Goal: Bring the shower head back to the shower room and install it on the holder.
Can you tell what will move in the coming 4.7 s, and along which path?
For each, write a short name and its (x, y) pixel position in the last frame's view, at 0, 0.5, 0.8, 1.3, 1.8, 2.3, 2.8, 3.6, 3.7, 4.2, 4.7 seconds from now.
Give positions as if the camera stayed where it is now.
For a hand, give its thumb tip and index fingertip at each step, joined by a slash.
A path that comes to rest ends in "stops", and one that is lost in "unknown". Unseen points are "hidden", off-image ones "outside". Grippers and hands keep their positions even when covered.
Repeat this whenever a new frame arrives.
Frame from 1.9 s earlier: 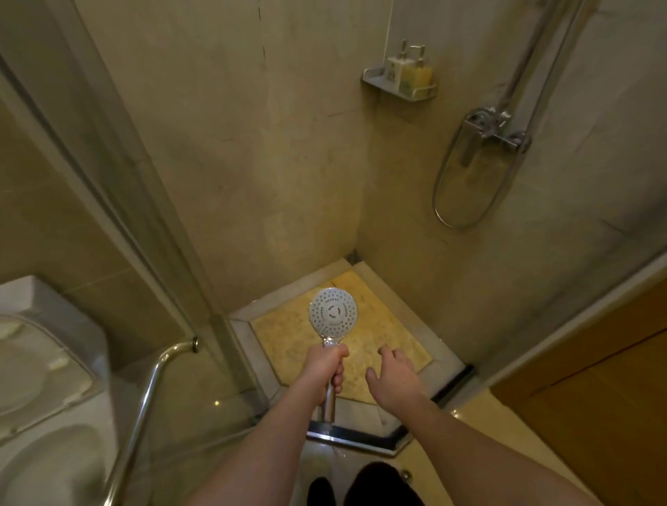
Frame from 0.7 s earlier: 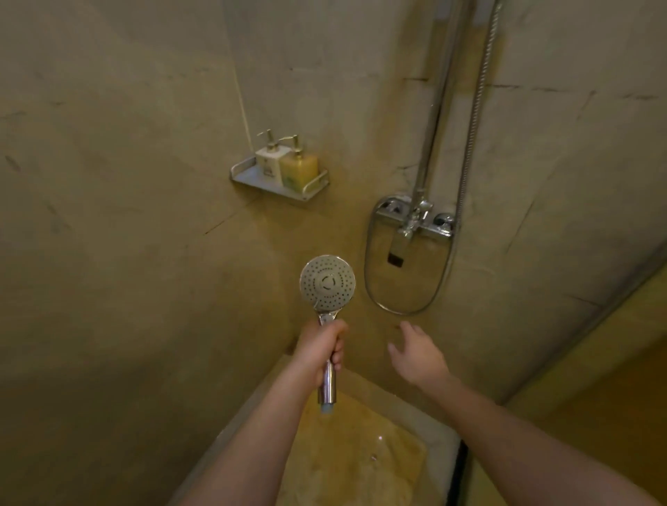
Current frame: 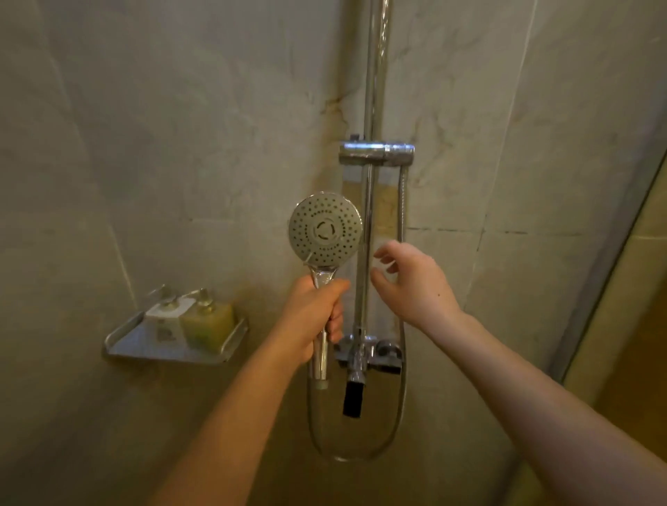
chrome handheld shower head: (324, 250) (345, 139) (352, 121) (364, 135) (365, 144) (364, 150) (364, 147) (361, 150) (362, 149) (366, 144) (348, 131)
flexible metal shower hose: (399, 417) (399, 417) (399, 417) (399, 417) (399, 417) (396, 293) (397, 289) (399, 290) (399, 290) (398, 288) (424, 288)
left hand: (346, 283)/(341, 298) (364, 174)/(356, 188) (372, 155)/(367, 169) (380, 166)/(374, 180) (381, 175)/(376, 189) (380, 179)/(374, 195) (381, 178)/(376, 193) (377, 181)/(372, 194) (377, 180)/(373, 195) (380, 176)/(373, 188) (371, 165)/(364, 183)
right hand: (373, 269)/(375, 259) (404, 140)/(404, 129) (409, 136)/(406, 141) (418, 144)/(409, 145) (398, 174)/(410, 137) (399, 184)/(394, 191) (399, 168)/(415, 123) (403, 147)/(399, 136) (400, 136)/(399, 135) (402, 127)/(404, 139) (445, 117)/(441, 128)

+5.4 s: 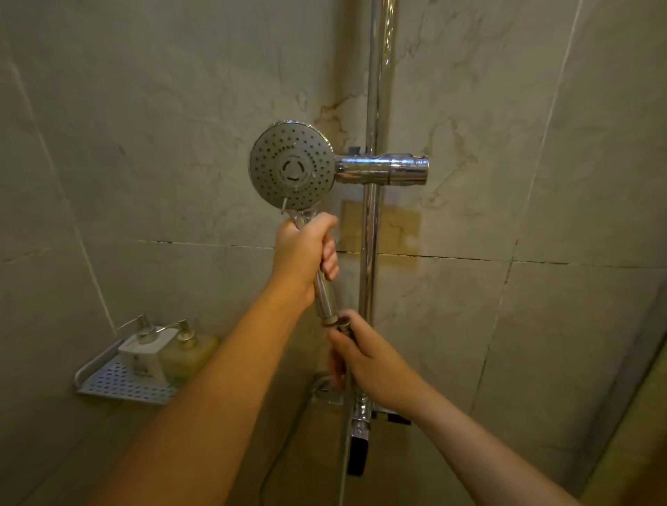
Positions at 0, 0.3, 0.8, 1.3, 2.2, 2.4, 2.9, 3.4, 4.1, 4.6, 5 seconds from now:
chrome handheld shower head: (297, 191) (288, 193) (251, 222) (193, 299) outside outside outside (113, 457) (44, 486) outside outside
flexible metal shower hose: (346, 438) (360, 437) (358, 498) outside outside outside outside outside outside outside outside
left hand: (336, 223)/(323, 242) (330, 223)/(319, 242) (302, 249)/(287, 270) (266, 324)/(255, 354) (122, 476)/outside (141, 494)/outside (124, 455)/outside (212, 454)/(195, 453) outside outside outside
right hand: (331, 328)/(325, 333) (320, 326)/(327, 340) (292, 347)/(306, 372) (282, 445)/(305, 470) outside outside outside outside outside outside outside

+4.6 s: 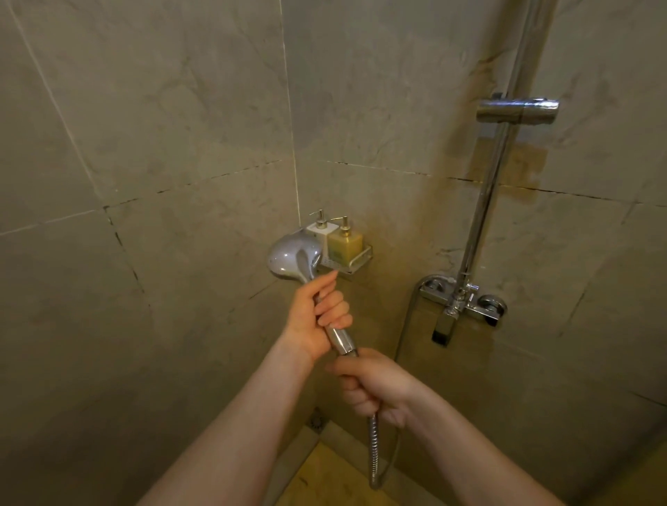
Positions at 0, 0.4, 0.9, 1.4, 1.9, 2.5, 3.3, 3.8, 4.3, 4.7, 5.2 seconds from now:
chrome handheld shower head: (302, 267) (302, 323) (309, 326) (292, 315) (299, 312) (294, 318) (332, 302) (329, 304) (325, 301) (325, 309) (343, 318)
flexible metal shower hose: (374, 475) outside outside outside (385, 497) outside (377, 494) (410, 503) outside outside outside
left hand: (340, 278)/(320, 300) (336, 323)/(328, 334) (339, 335)/(335, 349) (324, 315)/(314, 335) (334, 328)/(316, 340) (343, 341)/(321, 352) (355, 325)/(350, 335) (373, 329)/(348, 343) (375, 327)/(360, 335) (366, 323)/(346, 347) (370, 347)/(358, 358)
right hand: (332, 372)/(349, 369) (339, 405)/(342, 412) (336, 416)/(341, 424) (312, 421)/(332, 415) (323, 420)/(333, 415) (322, 426)/(339, 419) (334, 415)/(356, 414) (347, 419)/(363, 417) (360, 403)/(360, 414) (342, 427)/(354, 420) (351, 428)/(353, 438)

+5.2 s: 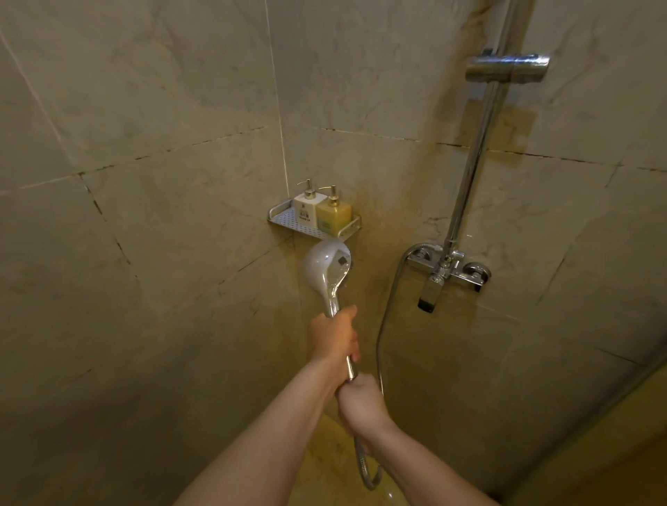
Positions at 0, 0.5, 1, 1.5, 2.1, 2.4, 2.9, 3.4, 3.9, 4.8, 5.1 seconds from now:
chrome handheld shower head: (329, 283) (340, 270) (323, 269) (280, 281) (263, 262) (255, 270) (225, 278) (201, 272) (215, 269) (250, 266) (255, 269)
flexible metal shower hose: (371, 485) (375, 449) (361, 430) (338, 421) (338, 387) (341, 377) (331, 413) (317, 380) (324, 393) (330, 382) (334, 391)
left hand: (356, 310)/(344, 320) (365, 305)/(356, 311) (339, 307)/(334, 313) (294, 315)/(287, 321) (269, 301)/(261, 303) (260, 306)/(253, 309) (229, 316)/(224, 320) (208, 312)/(197, 315) (220, 308)/(212, 311) (253, 300)/(242, 305) (255, 305)/(248, 308)
right hand: (337, 385)/(338, 393) (344, 378)/(343, 384) (427, 313)/(432, 324) (426, 273)/(426, 292) stops

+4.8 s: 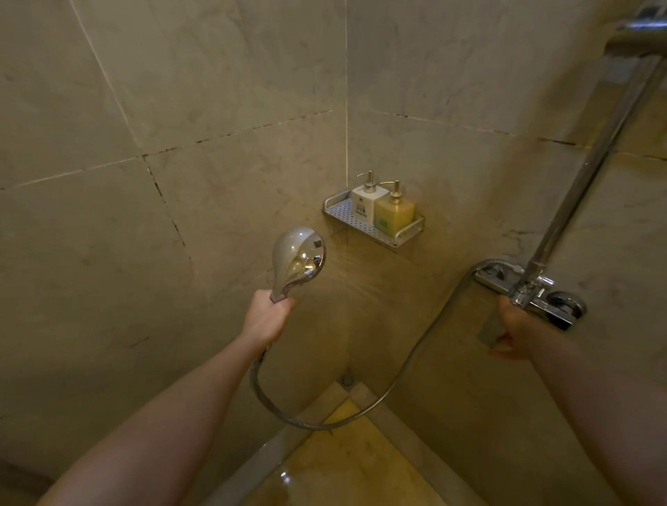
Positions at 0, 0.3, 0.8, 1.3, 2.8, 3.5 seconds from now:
chrome handheld shower head: (295, 267) (300, 270) (335, 273) (441, 239) outside outside
flexible metal shower hose: (365, 411) (369, 421) (372, 426) (406, 441) (644, 241) (620, 224)
left hand: (293, 304)/(282, 308) (295, 309)/(287, 312) (324, 314)/(321, 319) (447, 264)/(445, 268) (636, 97)/outside outside
right hand: (497, 294)/(491, 314) (499, 296)/(493, 318) (499, 298)/(498, 324) (424, 310)/(431, 303) outside outside

